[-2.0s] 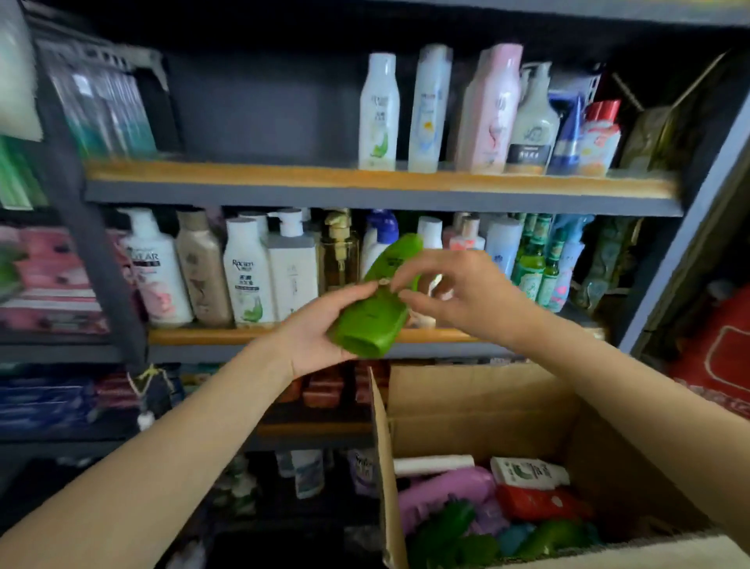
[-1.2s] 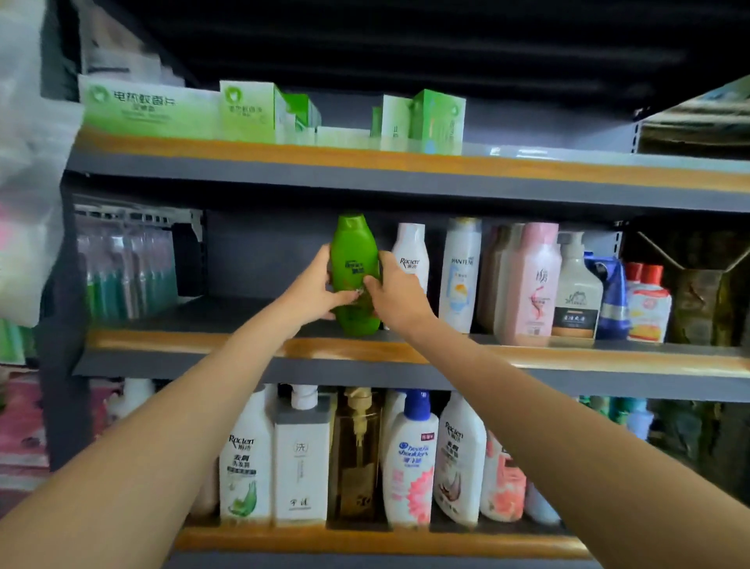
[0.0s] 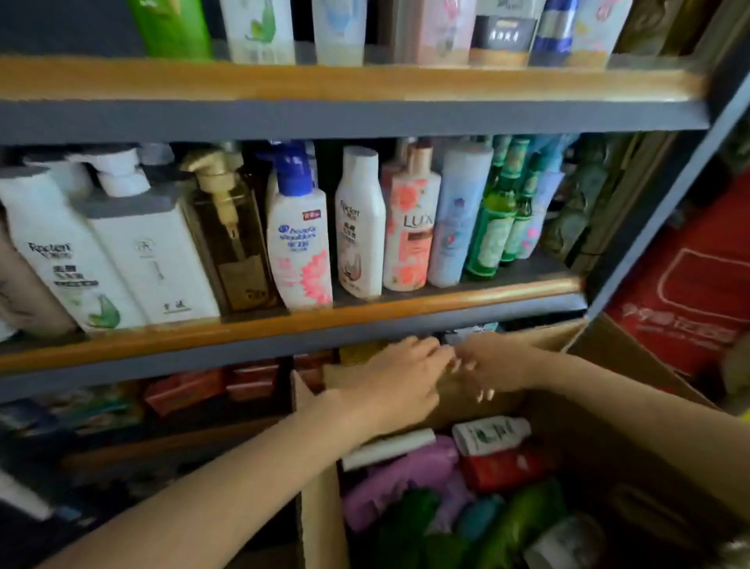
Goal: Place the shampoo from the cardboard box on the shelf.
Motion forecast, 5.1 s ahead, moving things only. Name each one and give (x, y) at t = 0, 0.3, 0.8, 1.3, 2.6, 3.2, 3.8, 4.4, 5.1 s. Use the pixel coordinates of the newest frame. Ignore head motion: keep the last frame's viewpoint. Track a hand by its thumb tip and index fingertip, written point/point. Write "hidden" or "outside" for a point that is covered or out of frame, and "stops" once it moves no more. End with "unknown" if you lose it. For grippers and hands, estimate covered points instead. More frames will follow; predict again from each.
large pink shampoo bottle: (398, 480) (398, 480) (419, 471) (336, 274) outside outside outside outside outside
small lime-green shampoo bottle: (441, 551) (441, 551) (441, 551) (441, 551) (441, 551) (441, 551) (441, 551) (441, 551) (408, 548)
left hand: (434, 374)/(451, 351) (420, 438)/(416, 428) (410, 448)/(414, 408) (367, 364)/(338, 282) outside outside outside (281, 310)/(319, 276) (399, 428)/(414, 422)
right hand: (454, 369)/(452, 379) (455, 476)/(440, 450) (435, 459)/(435, 434) (258, 152)/(306, 168) outside outside outside (355, 292)/(351, 296) (420, 517)/(409, 490)

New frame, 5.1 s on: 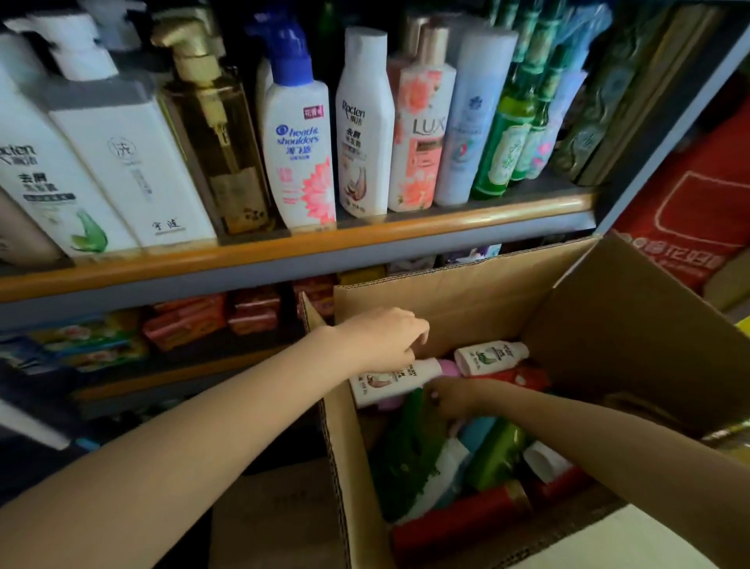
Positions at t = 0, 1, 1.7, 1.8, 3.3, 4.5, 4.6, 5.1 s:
small lime-green shampoo bottle: (418, 452) hidden outside outside hidden outside stops
large olive-green shampoo bottle: (497, 454) (497, 454) (497, 454) (497, 454) (497, 454) outside outside hidden
left hand: (412, 343)/(425, 338) outside outside outside (484, 364)/(483, 354) (382, 91)/(380, 33) outside unknown
right hand: (429, 426)/(417, 405) outside outside outside (555, 414)/(526, 395) outside outside unknown

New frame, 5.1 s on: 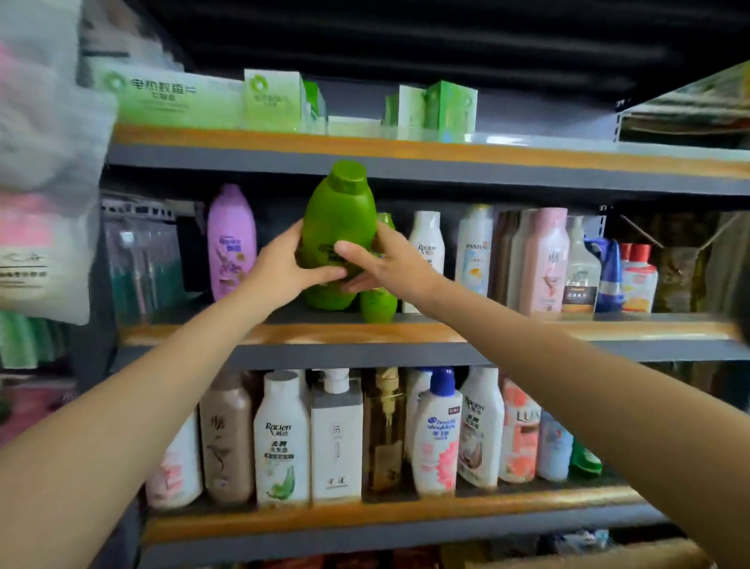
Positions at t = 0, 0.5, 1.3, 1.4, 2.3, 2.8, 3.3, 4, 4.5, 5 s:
large olive-green shampoo bottle: (337, 235) (294, 252) (283, 242) (284, 248) stops
red shampoo bottle with gold cap: hidden hidden hidden hidden outside outside (522, 391) (340, 229) (324, 253) (335, 260)
left hand: (345, 272)/(331, 226) (301, 272)/(283, 247) (281, 253)/(289, 221) (317, 262)/(333, 228) outside outside (483, 456)/(486, 427) (345, 184)/(330, 164) (332, 253)/(331, 236) (338, 274)/(338, 248)
right hand: (335, 248)/(340, 236) (280, 251)/(309, 259) (298, 253)/(309, 240) (334, 256)/(336, 236) outside outside (555, 318)/(560, 344) (316, 242)/(358, 211) (300, 259)/(340, 241) (326, 276)/(346, 257)

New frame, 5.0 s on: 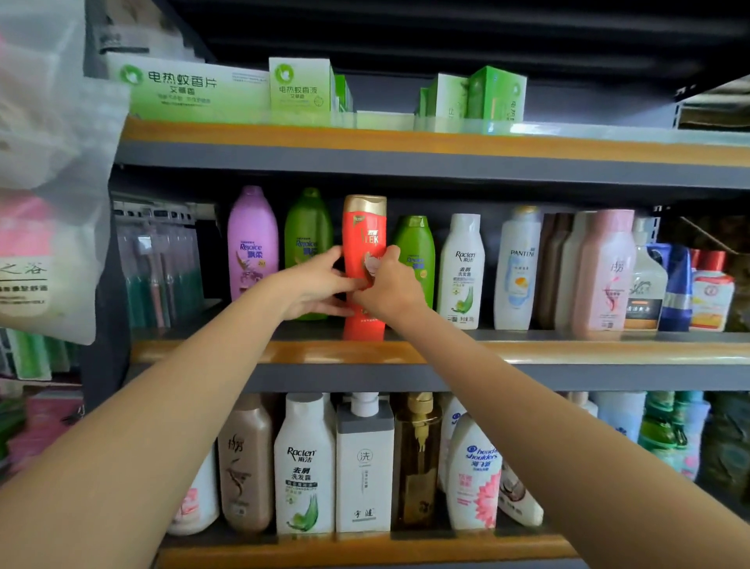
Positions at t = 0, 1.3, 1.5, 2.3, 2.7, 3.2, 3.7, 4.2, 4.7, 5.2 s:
red shampoo bottle with gold cap: (364, 267) (363, 286) stops
bright green shampoo bottle: outside outside outside outside outside (509, 305) (411, 256) (417, 271) stops
left hand: (369, 284)/(369, 255) (535, 388)/(552, 369) outside outside outside (523, 368)/(488, 310) (416, 287)/(402, 260) (417, 314)/(398, 278) (455, 297)/(459, 272) outside
right hand: (356, 286)/(377, 265) (585, 388)/(558, 383) outside outside (637, 563)/outside (475, 293)/(493, 293) (398, 251)/(420, 235) (438, 282)/(432, 287) (510, 291)/(499, 284) outside

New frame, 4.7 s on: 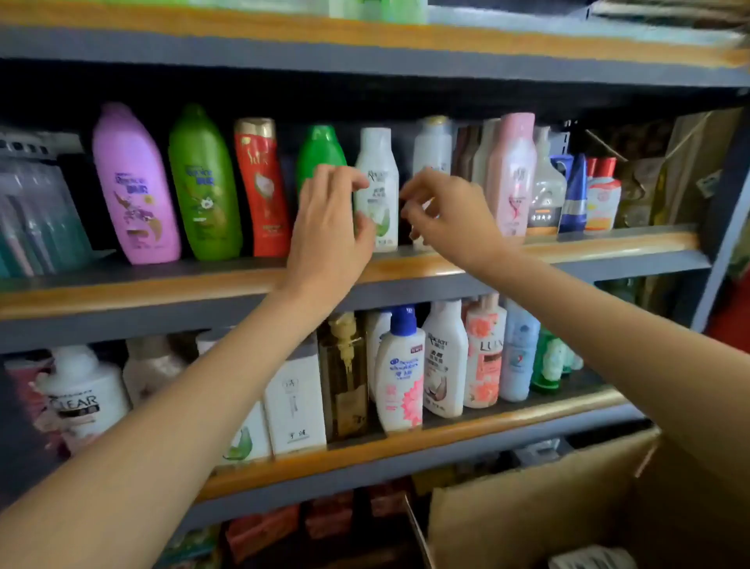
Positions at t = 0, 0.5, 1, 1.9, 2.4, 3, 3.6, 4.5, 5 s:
teal shampoo bottle: outside outside outside (565, 460) (417, 286) (210, 141) (186, 155) (208, 192) (215, 209)
left hand: (355, 213)/(358, 186) (605, 458)/(620, 436) outside (582, 510)/(523, 447) (446, 328)/(461, 285) (233, 181)/(192, 118) (201, 213)/(152, 148) (210, 240)/(174, 209) (207, 197)/(196, 152)
right hand: (413, 203)/(403, 198) (628, 472)/(631, 490) outside (544, 405)/(581, 405) (420, 249)/(414, 267) (96, 110)/(187, 110) (133, 162)/(140, 109) (202, 225)/(226, 199) (219, 200)/(228, 174)

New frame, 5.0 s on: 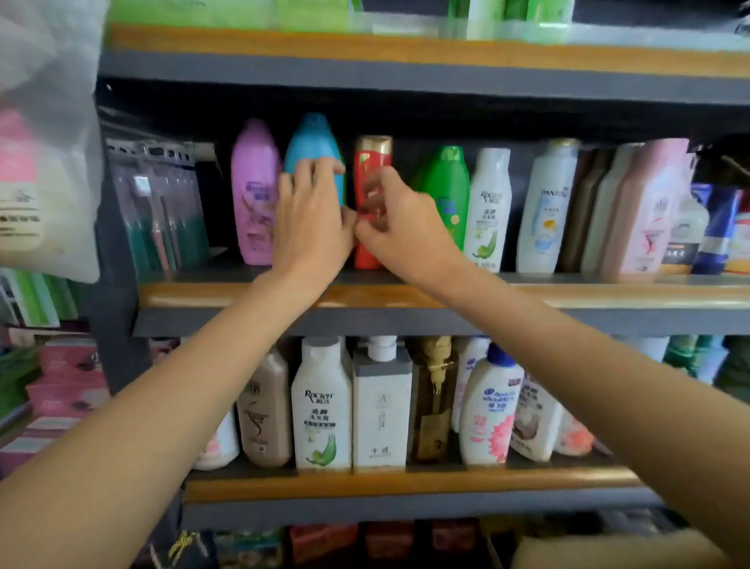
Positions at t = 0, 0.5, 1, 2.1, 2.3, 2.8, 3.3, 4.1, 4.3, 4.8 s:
teal shampoo bottle: outside outside outside outside outside (459, 188) (281, 138) (266, 150) (284, 179) (293, 187)
left hand: (338, 210)/(335, 167) outside/(719, 568) outside outside outside (484, 266)/(421, 198) (372, 217)/(305, 167) (294, 214)/(300, 148) (295, 218)/(297, 168) (298, 209)/(285, 168)
right hand: (355, 214)/(363, 189) outside outside outside/(661, 528) (682, 478)/(678, 396) (423, 223)/(446, 188) (302, 163)/(361, 152) (287, 197)/(314, 132) (301, 202)/(328, 159) (306, 183)/(331, 193)

